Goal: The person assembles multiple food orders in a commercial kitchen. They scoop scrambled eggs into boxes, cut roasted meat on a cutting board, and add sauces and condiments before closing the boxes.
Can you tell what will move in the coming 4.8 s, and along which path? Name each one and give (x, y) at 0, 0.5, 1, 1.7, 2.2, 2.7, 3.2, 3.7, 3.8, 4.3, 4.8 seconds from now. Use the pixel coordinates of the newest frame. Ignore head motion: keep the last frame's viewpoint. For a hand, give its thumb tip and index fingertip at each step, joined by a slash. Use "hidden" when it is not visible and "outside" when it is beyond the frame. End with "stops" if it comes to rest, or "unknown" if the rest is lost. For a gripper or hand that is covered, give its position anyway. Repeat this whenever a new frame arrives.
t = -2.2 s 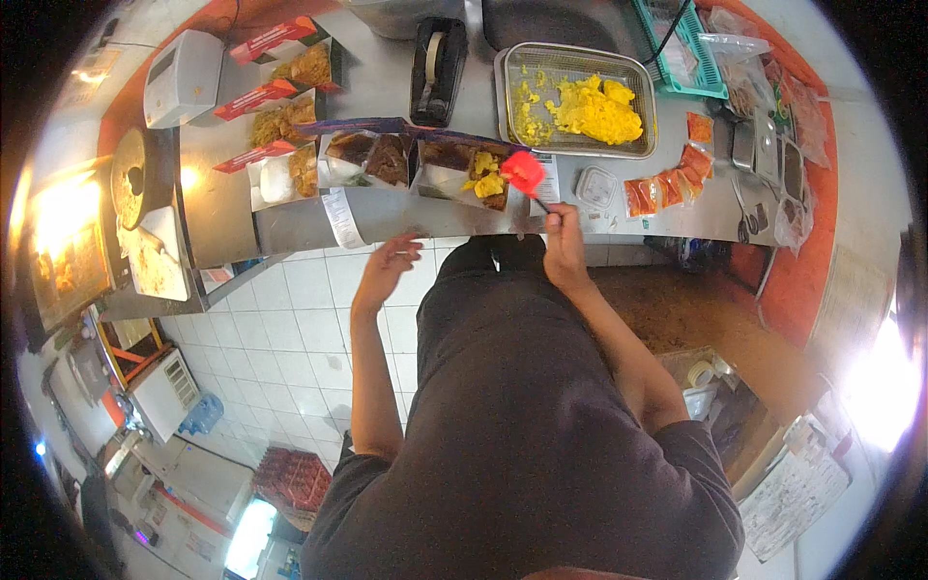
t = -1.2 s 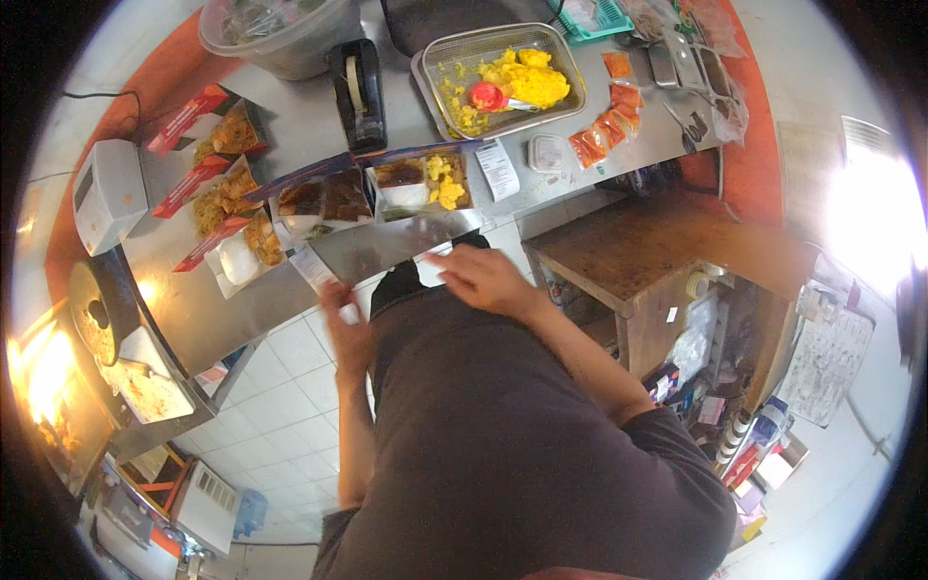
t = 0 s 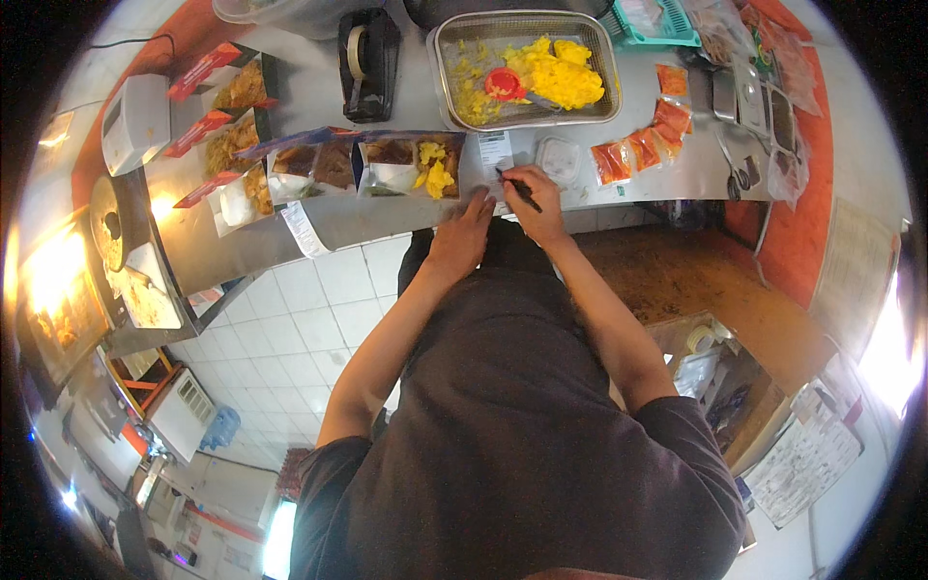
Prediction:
black pen: (521, 191) (526, 200) (528, 199) (498, 169) (494, 162) (491, 154) stops
blue Mang Katsu food box: (410, 164) (410, 164) (410, 164) (410, 164) (418, 154) (426, 186) (412, 204) (404, 206) (410, 207) stops
left hand: (479, 231)/(490, 199) (472, 235)/(482, 201) (477, 223)/(485, 197) (422, 227)/(417, 200) (392, 139)/(363, 122) (369, 185)/(361, 147) (367, 214)/(360, 212) (388, 231)/(392, 197) (362, 220)/(381, 199) (379, 228)/(375, 215) (389, 221)/(380, 205)
right hand: (508, 185)/(506, 176) (512, 194)/(510, 186) (513, 192)/(513, 187) (488, 177)/(505, 143) (462, 143)/(503, 111) (504, 190)/(498, 154) (486, 205)/(473, 181) (485, 207)/(472, 188) (485, 208)/(472, 190) (479, 221)/(471, 197) (467, 215)/(475, 185)

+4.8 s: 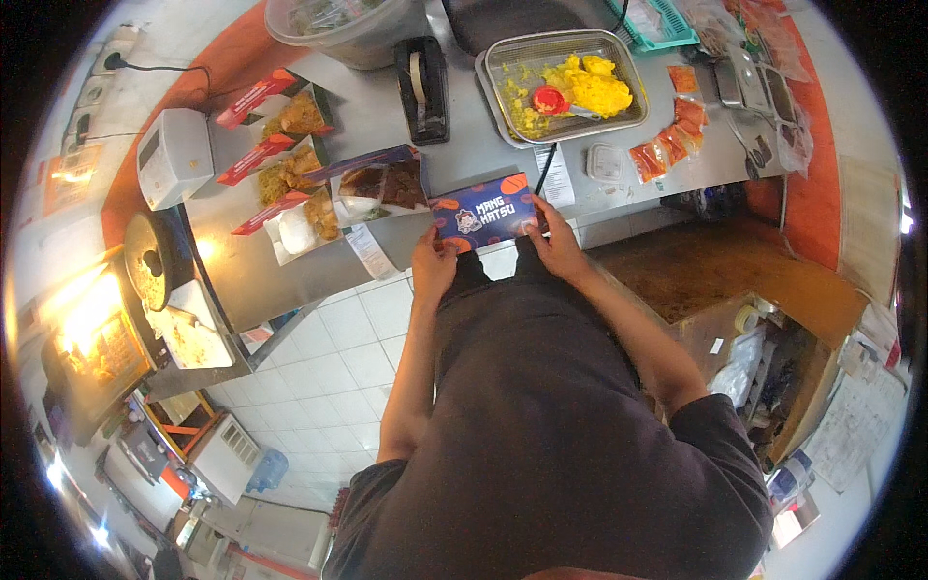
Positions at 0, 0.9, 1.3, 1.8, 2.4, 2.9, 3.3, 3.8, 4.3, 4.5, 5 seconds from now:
blue Mang Katsu food box: (484, 213) (485, 236) stops
blue Mang Katsu food box: (377, 186) (385, 183) (401, 189) (420, 180) (419, 190) (474, 199) (470, 187) (471, 204) (483, 201) (479, 203) (480, 212)
left hand: (454, 239)/(441, 226) (363, 173)/(329, 169) (376, 240)/(355, 223) (382, 259)/(373, 241) (379, 249)/(372, 238) (429, 230)/(419, 210) (441, 190)/(402, 183) (417, 227)/(413, 204) (435, 225)/(420, 218) (446, 233)/(422, 220) (431, 240)/(416, 231)
right hand: (529, 225)/(533, 197) (397, 165)/(430, 137) (419, 166)/(443, 143) (469, 166)/(470, 155) (479, 158)/(468, 144) (528, 192)/(531, 169) (496, 172)/(524, 148) (532, 179)/(514, 145) (542, 196)/(526, 174) (534, 208)/(530, 172) (530, 216)/(529, 208)

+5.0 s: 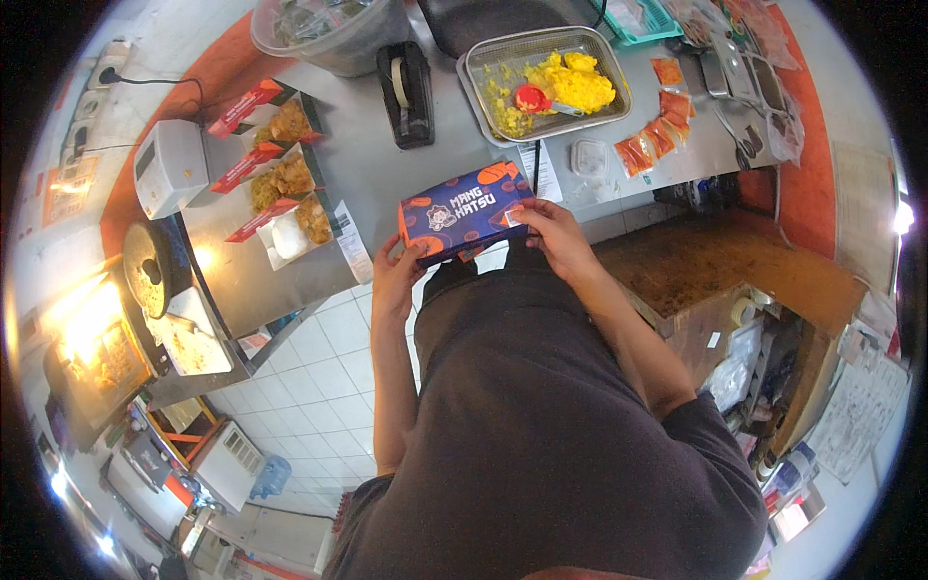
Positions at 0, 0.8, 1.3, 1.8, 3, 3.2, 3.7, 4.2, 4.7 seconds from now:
blue Mang Katsu food box: (471, 252) (471, 252) (471, 252) (471, 252) (471, 252) (485, 211) (488, 214) (512, 193) (361, 210)
blue Mang Katsu food box: (467, 212) (468, 212) (411, 210) (338, 239) (364, 218) (367, 243) (382, 240) (400, 224) (393, 246)
left hand: (418, 241)/(404, 233) (444, 249)/(415, 216) (433, 243)/(384, 215) (364, 266)/(338, 247) (360, 245)/(354, 222) (383, 261)/(338, 236) (403, 261)/(343, 235) (420, 242)/(362, 215) (345, 222)/(357, 209)
right hand: (514, 214)/(514, 206) (518, 226)/(528, 185) (475, 211)/(469, 176) (418, 132)/(420, 134) (439, 216)/(436, 193) (518, 209)/(536, 196) (528, 211)/(540, 210) (566, 199)/(571, 191) (446, 160)/(449, 156)

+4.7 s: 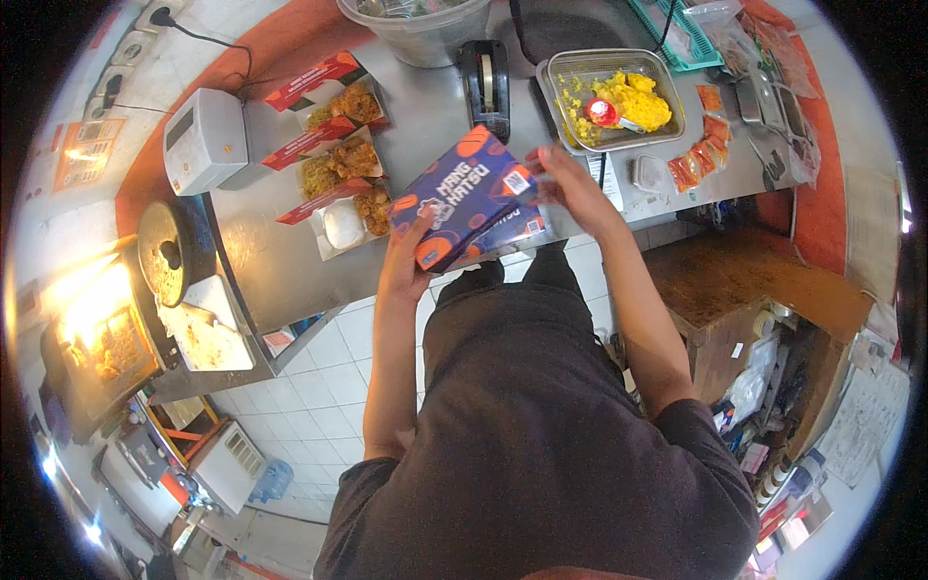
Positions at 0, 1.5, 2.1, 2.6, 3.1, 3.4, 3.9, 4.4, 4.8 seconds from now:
white paper receipt: (608, 180) (608, 180) (594, 183) (523, 200) (524, 247) (541, 234) (541, 234) hidden hidden
blue Mang Katsu food box: (461, 196) (452, 202) (436, 214) (432, 213) (485, 216) (487, 217) (487, 217) (486, 217) (529, 245)
small clear lidded sauce container: (650, 174) (650, 174) (650, 174) (650, 174) (650, 174) (650, 174) (603, 172) (497, 206) (507, 234)
left hand: (425, 211)/(432, 200) (383, 224)/(409, 201) (376, 235)/(391, 223) (394, 236)/(395, 218) (464, 226)/(418, 198) (468, 230)/(416, 201) (475, 242)/(419, 204) (460, 222)/(442, 218) (478, 242)/(444, 236)
right hand: (533, 160)/(529, 157) (478, 223)/(476, 213) (603, 198)/(610, 201) (549, 221)/(546, 209) (535, 236)/(548, 228) (585, 197)/(592, 193) (574, 179)/(609, 158) (519, 193)/(523, 185) (560, 235)/(558, 212)

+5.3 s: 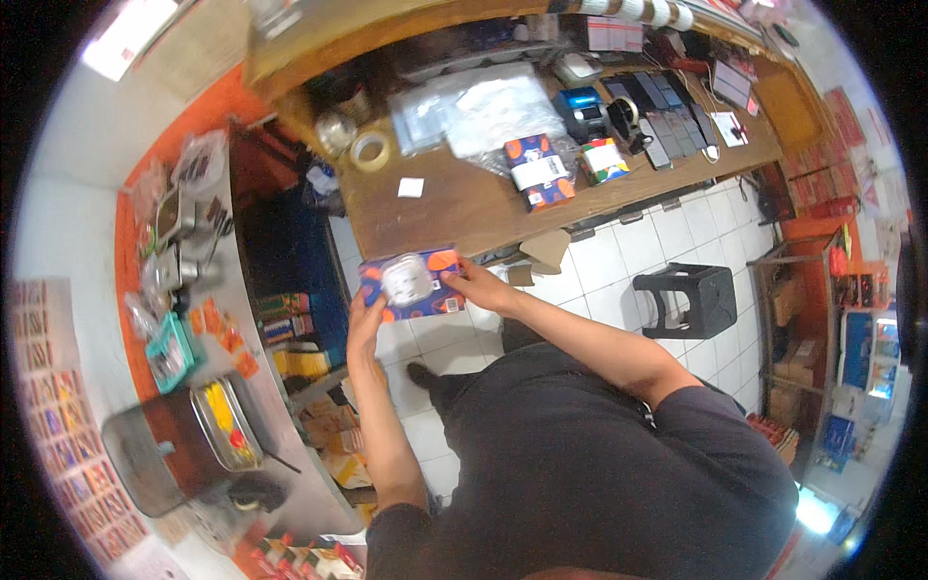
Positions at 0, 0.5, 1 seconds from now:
blue Mang Katsu food box: (413, 284) (471, 201) (470, 200)
small clear lidded sauce container: (407, 280) (481, 197) (503, 164)
left hand: (383, 297)/(371, 286) (458, 184)/(458, 169) (505, 142)/(505, 131)
right hand: (438, 277)/(440, 267) (493, 242)/(488, 255) (503, 176)/(506, 157)

